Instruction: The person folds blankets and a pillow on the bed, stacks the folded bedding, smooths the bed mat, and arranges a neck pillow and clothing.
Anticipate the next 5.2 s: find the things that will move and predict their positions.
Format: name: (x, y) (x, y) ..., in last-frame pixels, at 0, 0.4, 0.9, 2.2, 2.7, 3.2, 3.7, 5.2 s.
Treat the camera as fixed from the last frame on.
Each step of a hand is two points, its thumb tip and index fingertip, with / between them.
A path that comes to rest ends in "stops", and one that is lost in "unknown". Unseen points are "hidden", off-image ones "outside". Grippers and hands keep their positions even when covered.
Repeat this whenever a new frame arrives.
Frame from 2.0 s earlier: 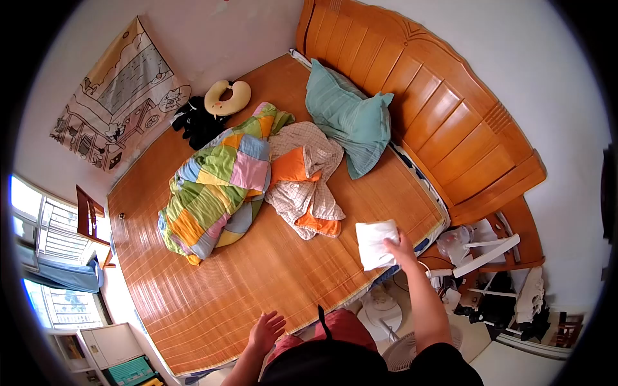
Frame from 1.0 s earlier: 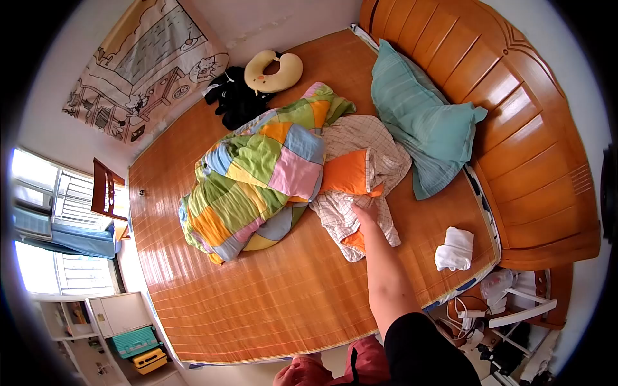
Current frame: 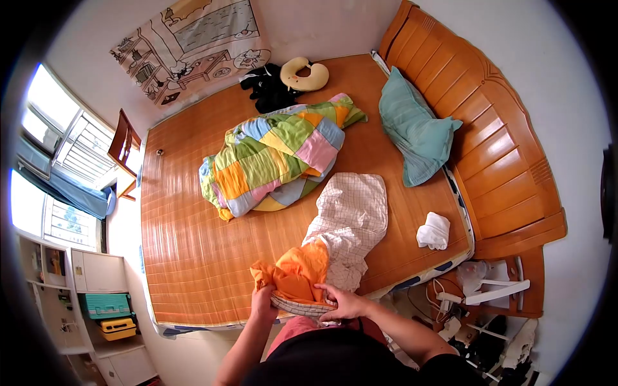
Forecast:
orange and checked rabbit blanket: (328, 246) (266, 272) (225, 318) (241, 261) (266, 276) (253, 266) (268, 246) (271, 261)
left hand: (274, 289)/(274, 277) (200, 320)/(192, 303) (134, 369)/(123, 348) (148, 319)/(148, 314) (197, 335)/(195, 329) (168, 301)/(162, 295) (230, 311)/(234, 314) (233, 301)/(218, 301)
right hand: (322, 321)/(318, 288) (310, 265)/(323, 239) (280, 288)/(303, 256) (362, 317)/(354, 306) (348, 331)/(349, 324) (339, 237)/(337, 224) (348, 273)/(353, 273) (365, 236)/(366, 240)

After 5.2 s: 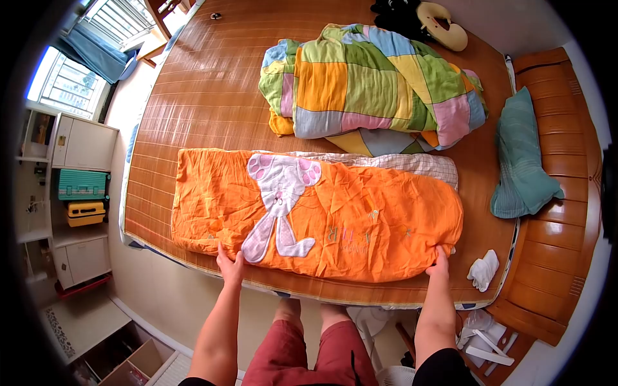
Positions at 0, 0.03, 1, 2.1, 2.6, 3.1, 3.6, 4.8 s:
orange and checked rabbit blanket: (317, 217) (317, 216) (261, 208) (300, 213) (368, 229) (498, 255) stops
left hand: (240, 252)/(218, 243) (243, 253)/(222, 242) (183, 231)/(188, 229) (291, 311)/(305, 293) (275, 296)/(286, 283) (338, 314)/(339, 303) (349, 313)/(346, 302) (308, 307)/(308, 300)
right hand: (438, 243)/(431, 244) (439, 240)/(434, 241) (335, 236)/(349, 231) (312, 247)/(320, 252) (407, 261)/(415, 261) (513, 282)/(523, 276) (451, 277)/(451, 272) (445, 107)/(447, 107)

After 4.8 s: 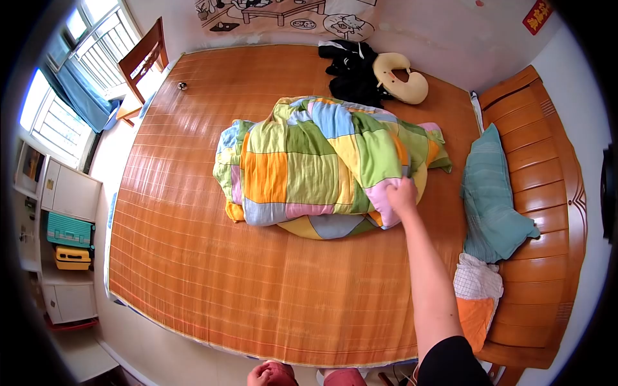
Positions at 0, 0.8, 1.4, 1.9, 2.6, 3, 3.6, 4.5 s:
colorful patchwork quilt: (326, 166) (320, 242) (324, 248) (254, 249) (286, 253) (257, 260) (272, 259) (270, 253)
left hand: (269, 371)/(269, 364) (274, 334)/(244, 325) (256, 302)/(239, 275) (89, 295)/(92, 287) (215, 353)/(214, 345) outside/(117, 367) (160, 374)/(168, 365) (183, 373)/(188, 366)
right hand: (388, 187)/(391, 185) (364, 335)/(372, 317) (325, 372)/(332, 356) outside/(192, 370) (238, 385)/(234, 375) (282, 297)/(288, 290) (347, 165)/(393, 75) (255, 296)/(264, 285)

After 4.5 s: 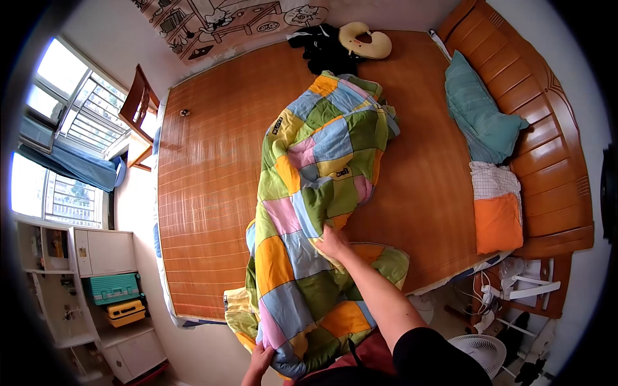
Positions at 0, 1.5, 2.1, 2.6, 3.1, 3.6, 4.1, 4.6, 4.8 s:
colorful patchwork quilt: (314, 217) (336, 236) (312, 245) (333, 245) (335, 238) (140, 228) (254, 223) (274, 238) (273, 236)
left hand: (273, 348)/(275, 341) (233, 269)/(228, 264) (363, 343)/(360, 328) (296, 275)/(272, 257) (310, 290)/(315, 291) (26, 177)/(29, 166) (146, 323)/(143, 315) (199, 322)/(198, 319) (200, 320)/(200, 317)
right hand: (318, 239)/(322, 229) (529, 226)/(518, 217) (343, 292)/(350, 288) (414, 302)/(418, 293) (385, 296)/(386, 288) unknown

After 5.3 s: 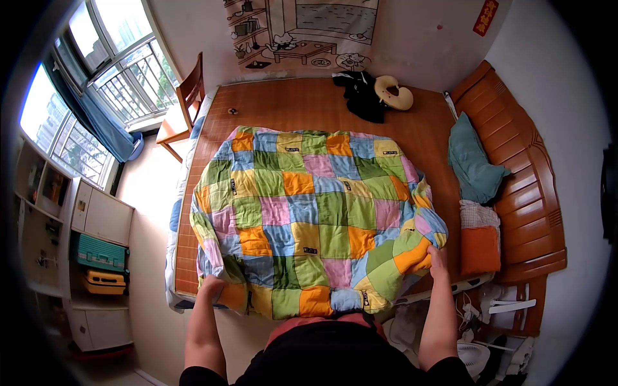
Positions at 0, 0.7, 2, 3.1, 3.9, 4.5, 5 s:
colorful patchwork quilt: (314, 220) (321, 194) (317, 226) (335, 219) (337, 216) (340, 217) (345, 211)
left hand: (226, 284)/(219, 284) (180, 131)/(181, 121) (242, 280)/(225, 266) (301, 303)/(301, 301) (310, 255)/(306, 253) (289, 280)/(285, 282) (331, 199)/(323, 188)
right hand: (428, 247)/(427, 242) (451, 124)/(454, 117) (421, 289)/(429, 283) (436, 276)/(434, 269) (404, 238)/(412, 231) (431, 218)/(440, 216) (417, 218)/(421, 215)

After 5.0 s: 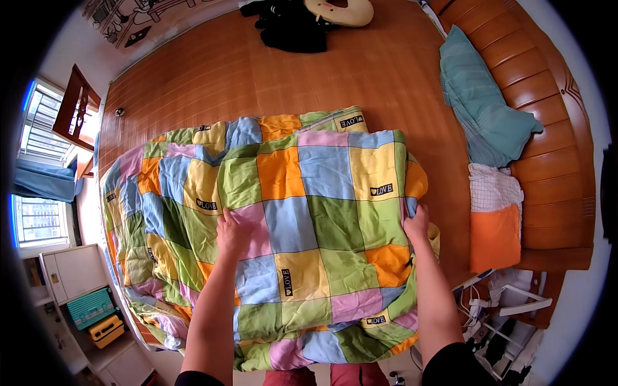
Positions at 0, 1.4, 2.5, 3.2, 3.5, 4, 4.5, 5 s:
colorful patchwork quilt: (275, 236) (240, 232) (231, 255) outside outside outside outside outside
left hand: (248, 223)/(230, 207) (217, 263)/(195, 256) (250, 296)/(233, 272) outside outside outside outside outside
right hand: (406, 215)/(412, 205) (262, 182)/(268, 170) (317, 262)/(323, 250) outside outside outside outside outside

